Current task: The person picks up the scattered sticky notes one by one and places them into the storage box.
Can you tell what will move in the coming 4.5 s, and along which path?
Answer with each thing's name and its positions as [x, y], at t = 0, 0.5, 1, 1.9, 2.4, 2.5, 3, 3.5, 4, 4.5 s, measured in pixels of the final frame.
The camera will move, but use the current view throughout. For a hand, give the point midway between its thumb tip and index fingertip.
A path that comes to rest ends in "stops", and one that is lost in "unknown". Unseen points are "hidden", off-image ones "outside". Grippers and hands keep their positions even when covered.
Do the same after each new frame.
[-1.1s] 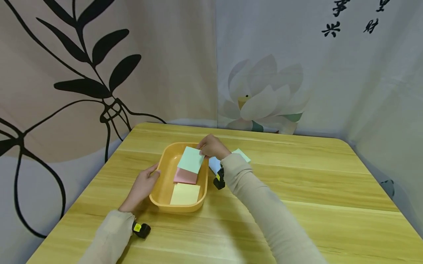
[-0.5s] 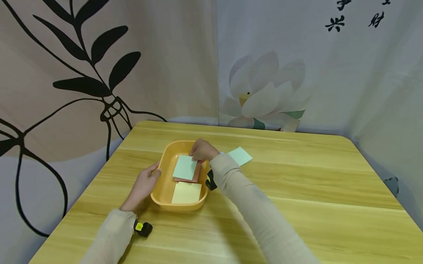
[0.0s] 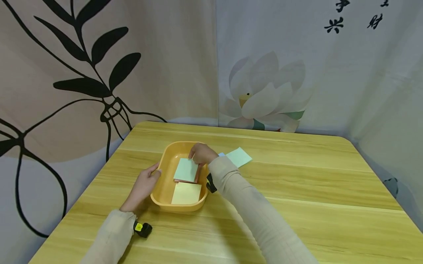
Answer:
right hand: [189, 160] [188, 161] [185, 160] [203, 149] [228, 150] [232, 151] [244, 153] [241, 160] [240, 163] [241, 163]

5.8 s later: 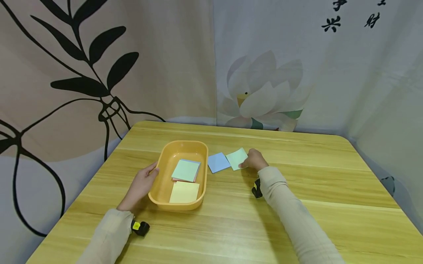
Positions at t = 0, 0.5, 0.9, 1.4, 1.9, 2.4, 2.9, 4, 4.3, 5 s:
light green sticky note pad: [237, 159] [237, 160] [239, 160] [240, 161] [238, 154] [225, 150] [209, 153] [185, 175] [182, 183] [181, 189]
right hand: [239, 161] [239, 163] [242, 164] [244, 156] [242, 150] [230, 146] [213, 146] [187, 164] [183, 171] [181, 179]

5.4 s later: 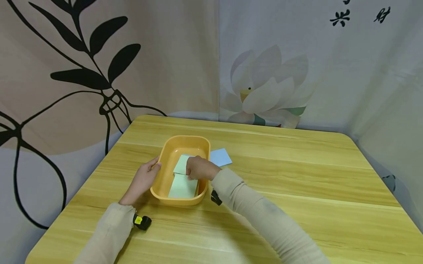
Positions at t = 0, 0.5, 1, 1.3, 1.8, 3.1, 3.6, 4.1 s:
right hand: [184, 178] [184, 179] [185, 179] [187, 176] [184, 168] [221, 149] [222, 160] [220, 162]

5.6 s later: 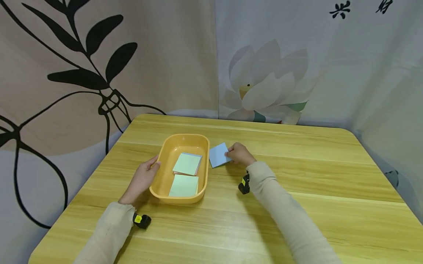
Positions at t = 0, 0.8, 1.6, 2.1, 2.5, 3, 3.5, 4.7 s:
blue sticky note pad: [220, 155] [222, 150] [223, 141] [216, 141] [204, 146] [193, 152] [186, 158] [183, 161]
right hand: [225, 155] [224, 149] [228, 138] [221, 137] [209, 141] [197, 145] [189, 150] [190, 154]

